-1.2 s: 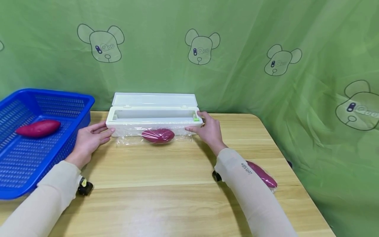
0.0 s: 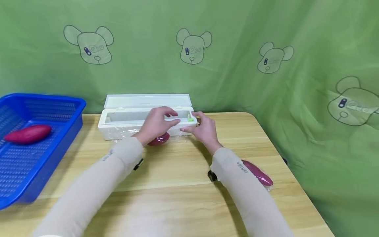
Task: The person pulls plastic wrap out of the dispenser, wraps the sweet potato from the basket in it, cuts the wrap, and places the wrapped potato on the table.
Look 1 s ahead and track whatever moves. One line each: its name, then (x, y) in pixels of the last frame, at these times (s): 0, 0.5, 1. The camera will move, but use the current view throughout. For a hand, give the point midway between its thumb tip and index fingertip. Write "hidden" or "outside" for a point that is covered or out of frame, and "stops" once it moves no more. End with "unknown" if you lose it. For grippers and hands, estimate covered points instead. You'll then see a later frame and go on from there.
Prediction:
left hand: (187, 118) (201, 122) unknown

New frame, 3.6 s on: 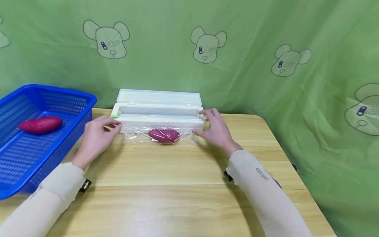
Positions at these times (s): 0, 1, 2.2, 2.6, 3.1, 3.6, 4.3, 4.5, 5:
clear plastic wrap sheet: (160, 134) (163, 135) (166, 139) (166, 139) (170, 139) (170, 138) (170, 139) stops
left hand: (133, 124) (157, 132) (163, 142) (163, 142) (171, 139) (170, 138) (166, 143) stops
right hand: (205, 122) (200, 138) (191, 142) (191, 145) (209, 137) (203, 140) (203, 138) (203, 136) (193, 135)

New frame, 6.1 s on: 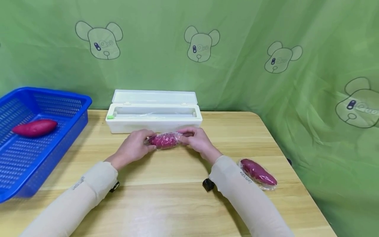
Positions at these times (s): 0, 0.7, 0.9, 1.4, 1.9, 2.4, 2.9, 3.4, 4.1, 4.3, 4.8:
purple sweet potato: (165, 140) (164, 140) (164, 139) (165, 139) (166, 139) (164, 139) (163, 138) (162, 137) (161, 137) (162, 138) (161, 150)
clear plastic wrap sheet: (165, 140) (156, 140) (156, 140) (163, 139) (166, 139) (164, 139) (163, 138) (162, 137) (161, 137) (162, 138) (161, 150)
left hand: (166, 141) (143, 138) (142, 134) (156, 135) (163, 136) (165, 138) (163, 140) stops
right hand: (186, 135) (186, 136) (187, 136) (187, 137) (186, 136) (184, 134) (183, 136) (179, 139) (178, 137) (179, 139) (182, 145)

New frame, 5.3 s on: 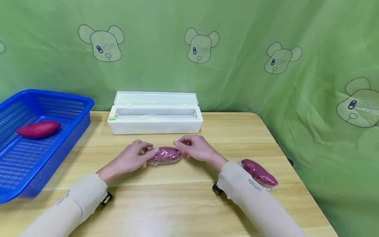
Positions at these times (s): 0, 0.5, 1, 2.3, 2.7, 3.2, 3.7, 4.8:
purple sweet potato: (165, 155) (164, 155) (162, 154) (237, 147) (238, 151) (237, 153) (243, 151) (243, 151)
clear plastic wrap sheet: (165, 156) (164, 156) (162, 155) (237, 147) (238, 151) (238, 153) (242, 152) (242, 152)
left hand: (165, 148) (166, 157) (164, 157) (233, 148) (236, 150) (236, 149) (186, 126) (146, 117)
right hand: (184, 146) (184, 154) (183, 155) (258, 149) (261, 153) (260, 154) (244, 135) (193, 115)

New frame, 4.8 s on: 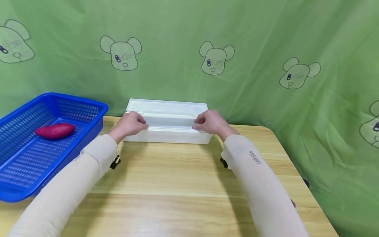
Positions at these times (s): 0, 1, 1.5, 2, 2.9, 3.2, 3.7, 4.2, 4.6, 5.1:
clear plastic wrap sheet: (171, 127) (167, 122) (168, 120) (169, 117) stops
left hand: (156, 125) (157, 114) (158, 112) (156, 107) (153, 104) (153, 104) (152, 111) (149, 108) (150, 112) (152, 111)
right hand: (203, 125) (197, 125) (202, 123) (204, 114) (203, 110) (200, 117) (202, 119) (204, 116) stops

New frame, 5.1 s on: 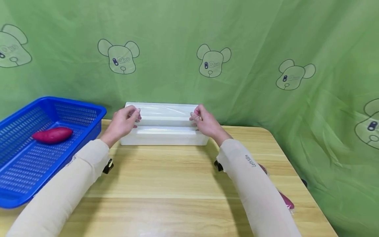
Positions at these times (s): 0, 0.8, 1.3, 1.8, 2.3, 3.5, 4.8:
clear plastic wrap sheet: (166, 117) (167, 115) (165, 116) (165, 112) (165, 112) (163, 110) (162, 108)
left hand: (150, 113) (151, 107) (149, 104) (151, 107) (151, 105) (150, 106) (149, 102)
right hand: (203, 115) (205, 113) (199, 115) (201, 114) (201, 110) (200, 109) (199, 106)

